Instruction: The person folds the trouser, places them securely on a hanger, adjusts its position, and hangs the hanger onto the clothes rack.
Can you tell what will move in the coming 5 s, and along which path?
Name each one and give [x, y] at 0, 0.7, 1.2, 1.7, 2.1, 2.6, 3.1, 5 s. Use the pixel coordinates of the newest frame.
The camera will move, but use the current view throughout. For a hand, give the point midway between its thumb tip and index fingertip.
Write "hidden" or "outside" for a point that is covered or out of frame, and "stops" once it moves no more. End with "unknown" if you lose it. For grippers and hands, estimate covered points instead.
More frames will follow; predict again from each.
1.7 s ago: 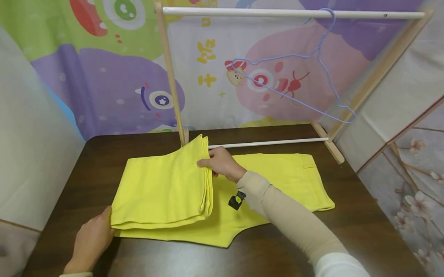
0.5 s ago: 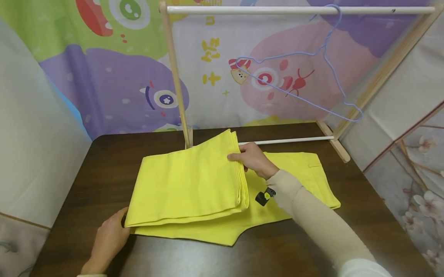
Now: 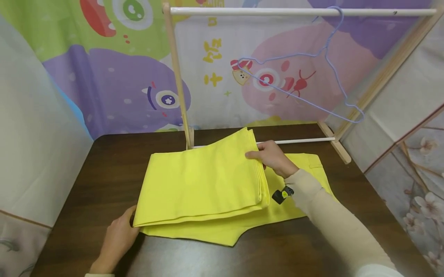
yellow trousers: [222, 189] [229, 190] [235, 188] [242, 188] [248, 188] [254, 191] stops
left hand: [141, 210] [152, 211] [160, 210] [166, 211] [172, 210] [177, 212] stops
right hand: [251, 154] [271, 154] [280, 148] [291, 151] [300, 153] [312, 159] [312, 163] [312, 170]

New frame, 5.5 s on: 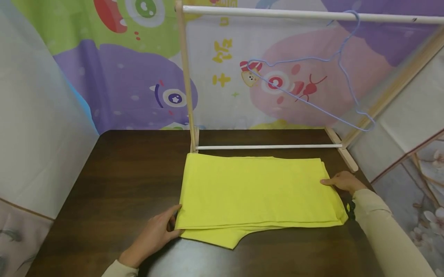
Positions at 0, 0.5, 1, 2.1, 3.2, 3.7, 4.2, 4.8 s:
yellow trousers: [257, 195] [256, 195] [256, 196] [256, 195] [241, 188] [232, 185] stops
left hand: [183, 214] [184, 214] [183, 202] [188, 179] [172, 170] [165, 169] [167, 175] [169, 201]
right hand: [320, 178] [320, 180] [319, 180] [320, 179] [306, 163] [297, 163] [295, 170] [300, 194]

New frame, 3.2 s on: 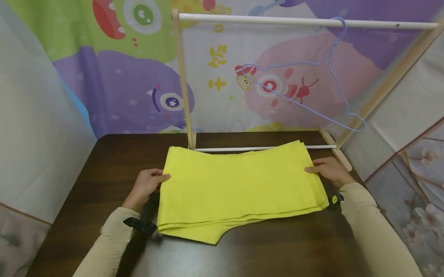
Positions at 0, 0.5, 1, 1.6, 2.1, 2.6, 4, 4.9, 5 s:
yellow trousers: [238, 189] [229, 186] stops
left hand: [170, 172] [163, 172] [164, 177] [167, 202] [164, 207] [162, 184] [167, 161] [162, 190] [163, 195]
right hand: [301, 164] [292, 164] [291, 170] [296, 194] [299, 196] [294, 176] [285, 155] [292, 184] [292, 187]

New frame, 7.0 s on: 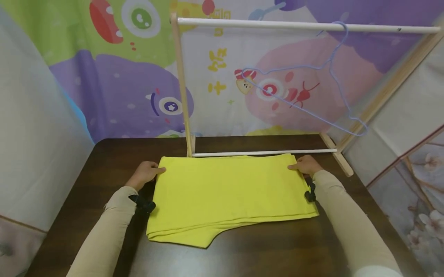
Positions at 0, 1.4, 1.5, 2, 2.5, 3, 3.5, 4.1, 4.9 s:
left hand: [165, 170] [160, 187] stops
right hand: [288, 162] [292, 171] [293, 168] [295, 146] [294, 129] [309, 96] [327, 66] [315, 69] unknown

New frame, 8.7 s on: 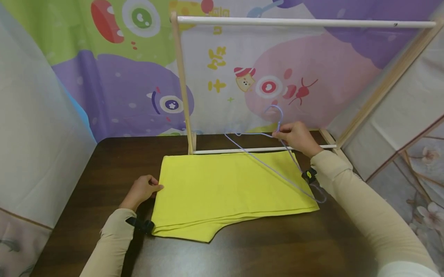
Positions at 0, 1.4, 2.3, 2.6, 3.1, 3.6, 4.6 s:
light blue wire hanger: [273, 152] [238, 170] [216, 177] [213, 179] [209, 180] stops
right hand: [271, 138] [242, 147] [224, 157] [222, 159] [219, 161] stops

